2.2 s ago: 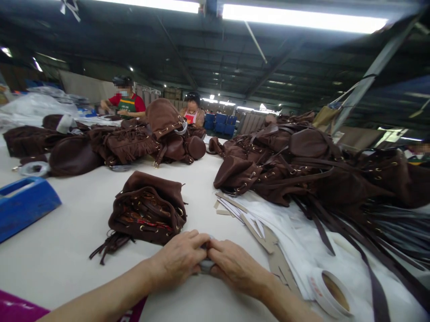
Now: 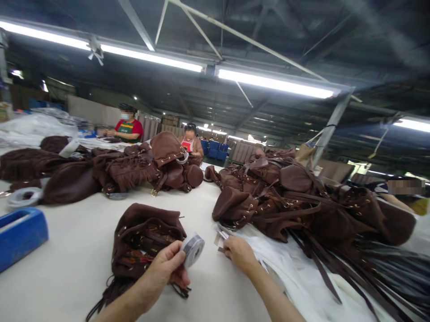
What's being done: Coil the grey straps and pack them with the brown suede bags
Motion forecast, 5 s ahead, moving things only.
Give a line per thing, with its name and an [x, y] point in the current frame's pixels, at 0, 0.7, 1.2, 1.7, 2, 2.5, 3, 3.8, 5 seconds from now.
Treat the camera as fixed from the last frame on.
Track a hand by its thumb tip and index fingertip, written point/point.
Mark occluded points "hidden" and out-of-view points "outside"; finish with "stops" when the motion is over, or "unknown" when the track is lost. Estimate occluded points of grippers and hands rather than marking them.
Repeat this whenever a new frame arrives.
coiled grey strap: [193, 250] [186, 244] [187, 247] [177, 247] [174, 242] [177, 242] [176, 242] [183, 244] [191, 263]
cardboard wrapping strip: [222, 235] [237, 254] [222, 275] [192, 283] [184, 290] [192, 283] [190, 281] [201, 257] [194, 277]
left hand: [189, 249]/[189, 258] [180, 243]/[181, 248] [180, 243]/[181, 251] [179, 241]/[176, 247] [176, 238]/[172, 246] [176, 241]/[174, 247] [173, 243]/[174, 245] [179, 240]/[180, 247] [191, 270]/[189, 255]
right hand: [227, 251]/[224, 253] [226, 235]/[225, 234] [217, 259]/[217, 263] [190, 281]/[191, 280] [179, 281]/[181, 271] [197, 274]/[197, 273] [198, 291]/[196, 299] [196, 254]/[201, 255] [192, 266]/[197, 259]

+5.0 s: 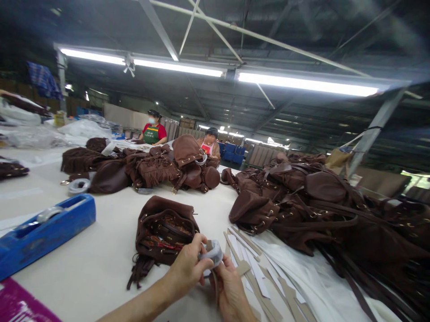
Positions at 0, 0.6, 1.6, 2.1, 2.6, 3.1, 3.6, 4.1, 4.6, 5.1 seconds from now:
coiled grey strap: [212, 256] [211, 257] hidden hidden [214, 266] [212, 269] [211, 269] [212, 267] stops
cardboard wrapping strip: [214, 268] [210, 258] hidden hidden [219, 262] [218, 262] [219, 264] [214, 265] [212, 259] [213, 262]
right hand: [213, 257]/[216, 253] [209, 258]/[220, 245] unknown

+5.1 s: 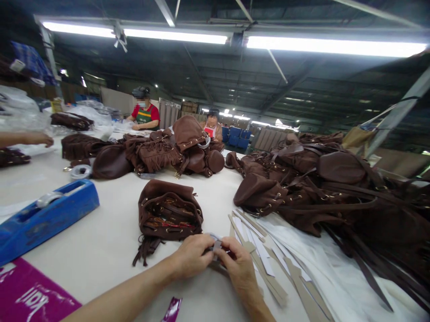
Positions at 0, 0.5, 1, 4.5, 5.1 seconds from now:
left hand: [212, 253]/[216, 257] [214, 256]/[218, 253] [212, 253]/[215, 248] [228, 241]/[217, 239] [226, 242]/[218, 241]

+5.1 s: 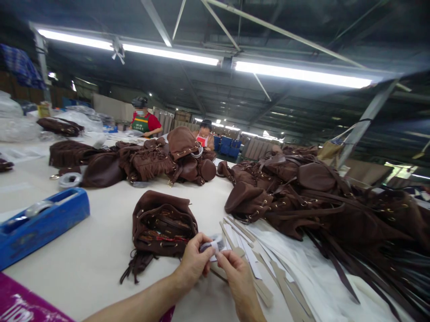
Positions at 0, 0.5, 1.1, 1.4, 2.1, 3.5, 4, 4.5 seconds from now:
coiled grey strap: [213, 246] [214, 245] [214, 245] [212, 246] [215, 246] [215, 249] [212, 260] [211, 241]
cardboard wrapping strip: [214, 250] [215, 249] [213, 251] [213, 251] [213, 254] [216, 256] [218, 276] hidden
left hand: [218, 247]/[210, 246] [218, 245]/[211, 245] [215, 243]/[209, 246] [217, 243]/[210, 248] [216, 255]/[219, 257] [214, 255]/[222, 257] [149, 243]/[159, 243] [146, 220]/[149, 210]
right hand: [217, 250]/[218, 264] [217, 249]/[214, 262] [215, 254]/[215, 252] [215, 252]/[220, 251] [220, 255]/[218, 259] [223, 253]/[220, 263] [227, 301]/[222, 282] [221, 255]/[214, 253]

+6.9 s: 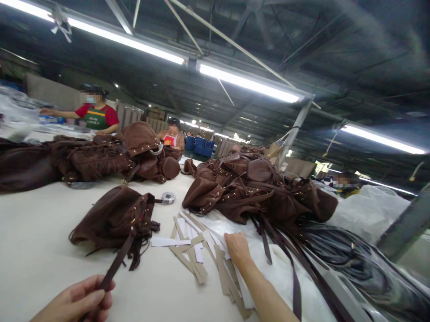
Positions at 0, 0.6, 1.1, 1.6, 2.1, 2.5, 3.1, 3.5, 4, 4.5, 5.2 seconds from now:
brown suede bag: [116, 220] [116, 219] [115, 227] [115, 227] [116, 230] stops
translucent white wrapping sleeve: hidden [227, 235] [181, 303] hidden hidden outside outside outside outside outside outside
left hand: [108, 287]/[107, 288] [113, 284]/[113, 275] unknown
right hand: [221, 243]/[225, 243] [224, 224]/[226, 229] unknown

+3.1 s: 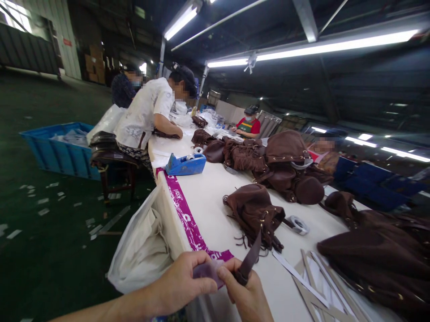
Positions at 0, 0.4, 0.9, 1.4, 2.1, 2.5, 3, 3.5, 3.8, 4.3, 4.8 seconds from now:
translucent white wrapping sleeve: [207, 276] [212, 274] [220, 309] [221, 306] [220, 309] [218, 305] [210, 304] [207, 291] [208, 288] [210, 292] [214, 291]
left hand: [215, 288]/[216, 279] [218, 273]/[206, 276] [225, 310]/[213, 306] [225, 306]/[214, 302] [226, 309]/[221, 314] [232, 292]/[223, 300] [228, 294]/[216, 284] [217, 286]/[206, 281] [216, 282]/[202, 279] [222, 284]/[206, 284] [221, 286]/[209, 283]
right hand: [219, 266]/[223, 281] [233, 256]/[226, 268] [257, 253]/[249, 253] [252, 253]/[243, 256] [251, 255]/[242, 258] [250, 256]/[244, 246] [236, 275]/[228, 250] [234, 260]/[241, 262] [231, 260]/[240, 265] [228, 267]/[237, 264] [229, 262]/[238, 261]

